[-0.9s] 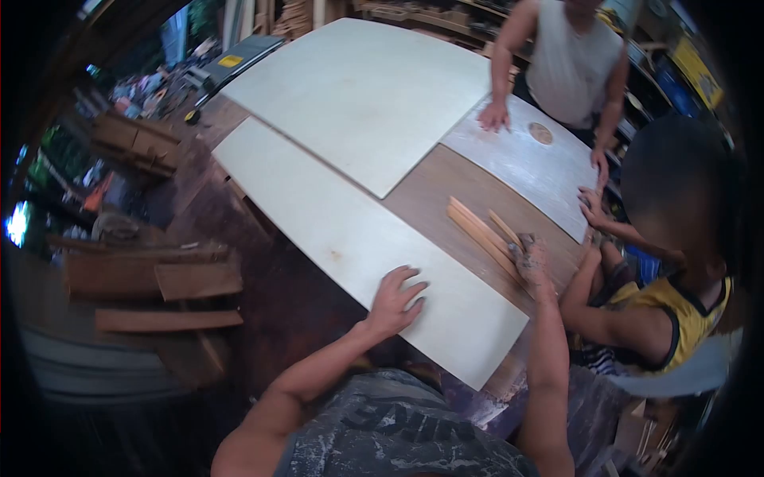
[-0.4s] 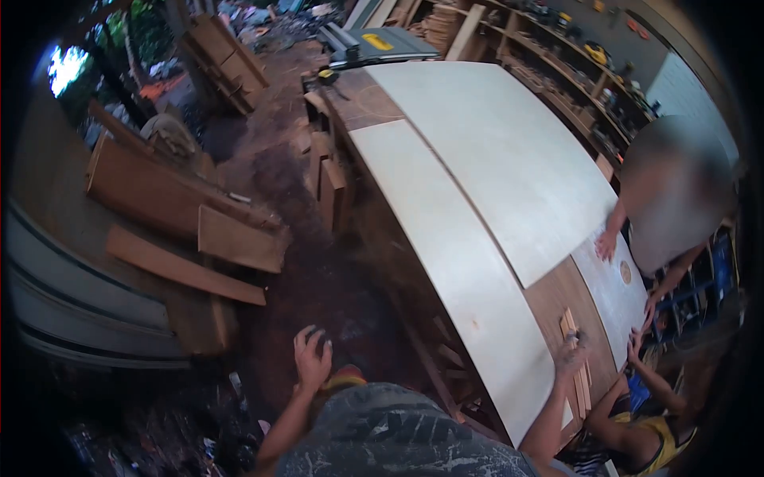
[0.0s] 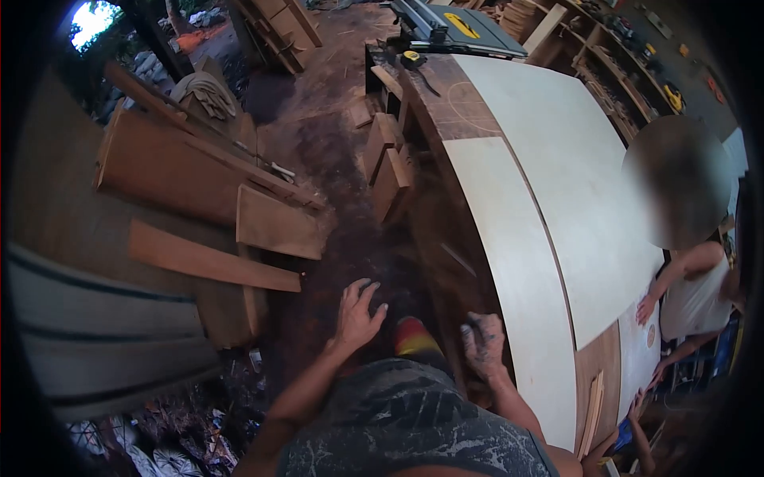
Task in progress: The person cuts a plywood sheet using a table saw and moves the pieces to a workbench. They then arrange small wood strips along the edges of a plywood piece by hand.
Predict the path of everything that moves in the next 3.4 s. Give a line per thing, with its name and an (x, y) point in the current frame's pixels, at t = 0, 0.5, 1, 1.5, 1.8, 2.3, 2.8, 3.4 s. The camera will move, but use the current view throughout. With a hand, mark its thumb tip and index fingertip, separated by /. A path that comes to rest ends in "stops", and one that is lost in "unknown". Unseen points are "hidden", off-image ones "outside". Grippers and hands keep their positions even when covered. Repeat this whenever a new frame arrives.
yellow and black tape measure: (411, 58) (411, 58) (407, 47) (397, 60) (397, 52) (399, 39) hidden hidden
left hand: (383, 308)/(376, 285) (319, 162)/(303, 149) (289, 88)/(280, 83) (316, 12)/(316, 8) (280, 35)/(276, 37) (317, 18)/(314, 19) (378, 6)/(377, 7) (463, 7)/(463, 8)
right hand: (465, 330)/(471, 316) (401, 77)/(411, 64) (394, 47)/(412, 45) (388, 65)/(402, 63) (396, 70)/(408, 77) (362, 36)/(367, 40) (380, 33)/(381, 34) (427, 8)/(428, 10)

